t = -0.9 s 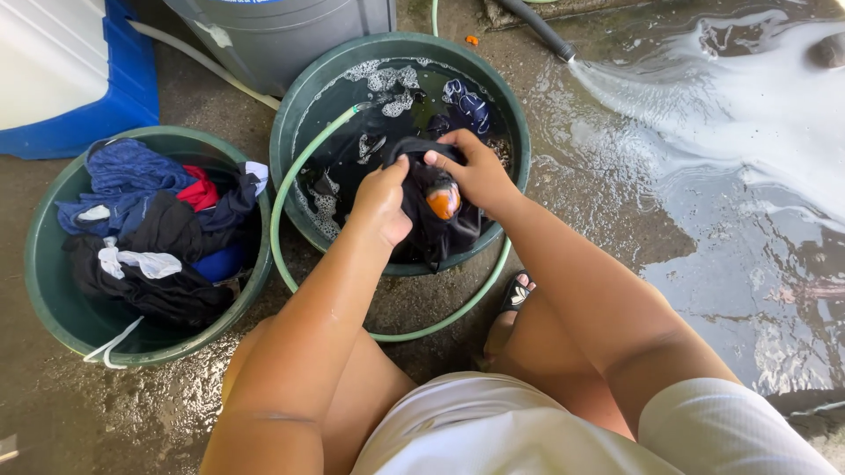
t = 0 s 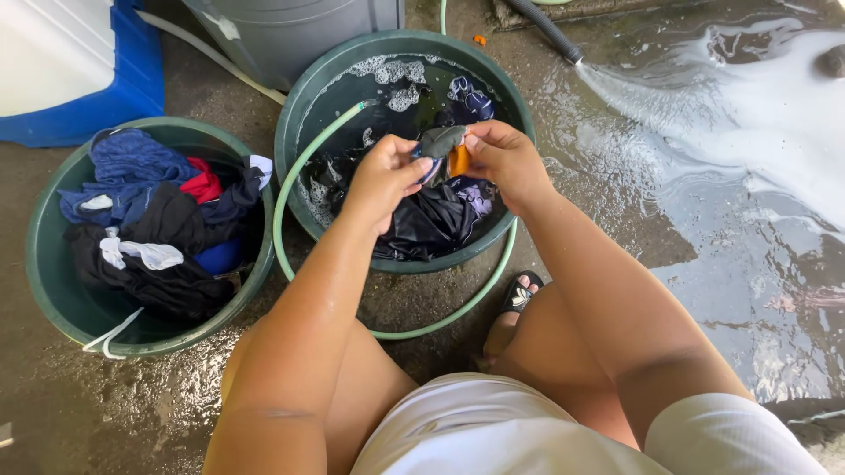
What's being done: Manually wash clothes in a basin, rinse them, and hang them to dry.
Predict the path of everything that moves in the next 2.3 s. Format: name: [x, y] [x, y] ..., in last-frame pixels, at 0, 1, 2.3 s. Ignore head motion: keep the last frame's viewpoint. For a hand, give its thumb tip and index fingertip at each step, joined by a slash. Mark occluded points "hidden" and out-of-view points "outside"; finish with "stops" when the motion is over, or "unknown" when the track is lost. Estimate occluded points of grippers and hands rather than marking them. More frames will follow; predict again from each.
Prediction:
orange and blue plaid cloth: [445, 154] [415, 132] [425, 160]
left hand: [427, 159]/[421, 149] [369, 123]/[373, 119] [257, 154]/[264, 153]
right hand: [473, 133]/[466, 132] [493, 140]/[496, 132] [610, 117]/[608, 120]

